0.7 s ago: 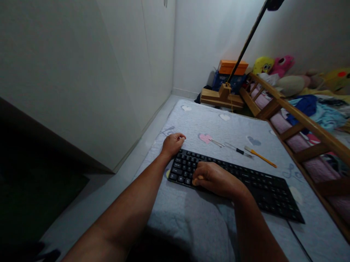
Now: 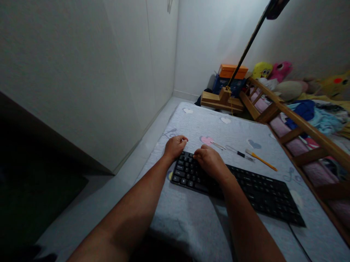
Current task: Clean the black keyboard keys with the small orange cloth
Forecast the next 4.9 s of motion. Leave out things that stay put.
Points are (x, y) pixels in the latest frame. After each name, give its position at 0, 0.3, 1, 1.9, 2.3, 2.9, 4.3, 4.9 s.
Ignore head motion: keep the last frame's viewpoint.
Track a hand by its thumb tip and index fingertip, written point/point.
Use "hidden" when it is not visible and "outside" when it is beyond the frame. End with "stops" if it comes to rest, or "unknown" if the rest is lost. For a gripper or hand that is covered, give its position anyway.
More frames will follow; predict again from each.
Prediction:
small orange cloth: (195, 156) (193, 155) (198, 156) (192, 176) (190, 158) (187, 168) (183, 150) (182, 154)
left hand: (186, 141)/(188, 142) (186, 141)/(188, 142) (186, 141)/(188, 142) (186, 141)/(188, 142) (186, 141)/(188, 142) (186, 141)/(188, 142) (181, 133)/(185, 137) (183, 136)/(186, 138)
right hand: (196, 156)/(194, 159) (193, 155)/(192, 157) (197, 155)/(197, 158) (192, 176)/(193, 180) (191, 159)/(189, 161) (187, 169)/(188, 172) (183, 151)/(182, 152) (182, 155)/(181, 157)

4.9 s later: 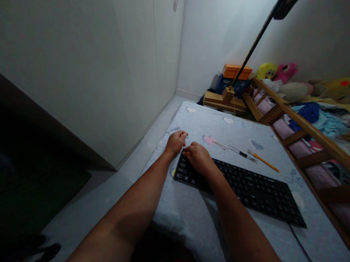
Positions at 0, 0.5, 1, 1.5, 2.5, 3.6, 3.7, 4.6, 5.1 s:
small orange cloth: (185, 152) (184, 165) (184, 167) (185, 168) (191, 161) (183, 169) (186, 171) (197, 175) (193, 174)
right hand: (185, 152)/(184, 155) (183, 163)/(183, 167) (183, 166)/(183, 170) (185, 167)/(186, 172) (190, 161)/(190, 163) (183, 168)/(182, 174) (187, 170)/(187, 176) (197, 174)/(198, 180) (194, 173)/(194, 179)

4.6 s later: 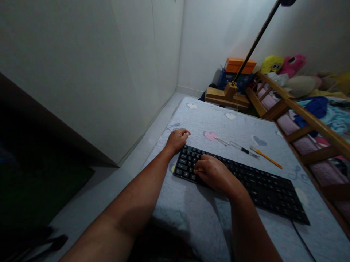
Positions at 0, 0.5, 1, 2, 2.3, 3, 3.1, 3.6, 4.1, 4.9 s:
small orange cloth: (197, 171) (194, 170) (194, 171) (187, 171) (177, 170) (177, 171) (180, 172) (196, 177) (188, 174) (208, 179)
right hand: (198, 171)/(199, 177) (194, 169)/(195, 175) (193, 170)/(192, 174) (188, 171)/(189, 177) (177, 169)/(178, 174) (177, 171)/(180, 177) (180, 172)/(182, 178) (196, 175)/(199, 184) (189, 174)/(190, 180) (208, 178)/(207, 184)

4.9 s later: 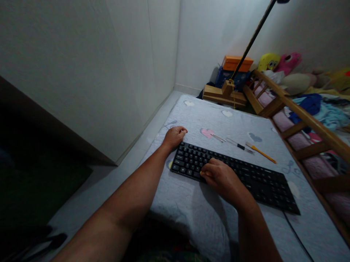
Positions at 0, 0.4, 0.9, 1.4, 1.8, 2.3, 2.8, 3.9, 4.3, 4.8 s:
small orange cloth: (203, 174) (201, 175) (215, 179) (225, 182) (197, 174) (217, 180) (227, 185) (245, 189) (242, 189) (242, 189)
right hand: (204, 173)/(203, 179) (201, 174)/(201, 179) (216, 179)/(214, 183) (225, 181)/(223, 185) (197, 174)/(197, 180) (218, 180)/(216, 185) (228, 186)/(227, 191) (245, 190)/(243, 192) stops

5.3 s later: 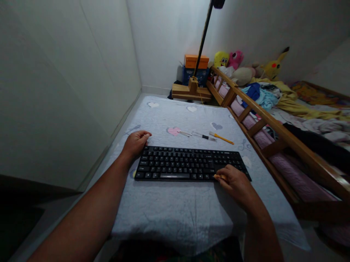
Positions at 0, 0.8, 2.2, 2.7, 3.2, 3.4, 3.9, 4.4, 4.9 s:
small orange cloth: (217, 176) (219, 172) (215, 171) (204, 171) (216, 171) (219, 170) (218, 171) (205, 165) (193, 169)
right hand: (217, 176)/(216, 178) (219, 172)/(216, 173) (214, 171)/(212, 172) (202, 171)/(201, 173) (217, 171)/(214, 172) (219, 170)/(217, 171) (219, 171)/(216, 172) (206, 166)/(203, 167) (193, 169)/(192, 173)

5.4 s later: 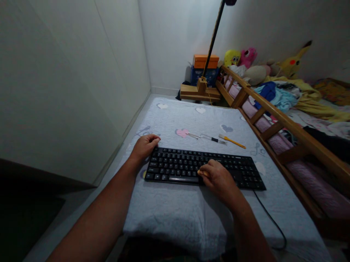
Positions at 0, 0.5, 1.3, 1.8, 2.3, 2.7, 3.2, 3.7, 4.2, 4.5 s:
small orange cloth: (201, 172) (216, 173) (207, 168) (200, 166) (203, 166) (198, 163) (198, 162) (196, 163) (192, 166) (190, 169)
left hand: (160, 140)/(161, 142) (161, 140)/(161, 143) (160, 141)/(161, 142) (160, 139)/(160, 141) (160, 138)/(160, 139) (158, 137)/(159, 137) (168, 142)/(169, 140) (192, 168)/(189, 162) (193, 170)/(192, 165) (189, 167)/(192, 163)
right hand: (202, 172)/(201, 176) (216, 173)/(215, 176) (208, 169)/(205, 170) (202, 166)/(200, 169) (204, 166)/(202, 170) (199, 163)/(199, 167) (197, 161)/(195, 160) (194, 161)/(196, 162) (198, 164)/(196, 164) (196, 166)/(192, 166)

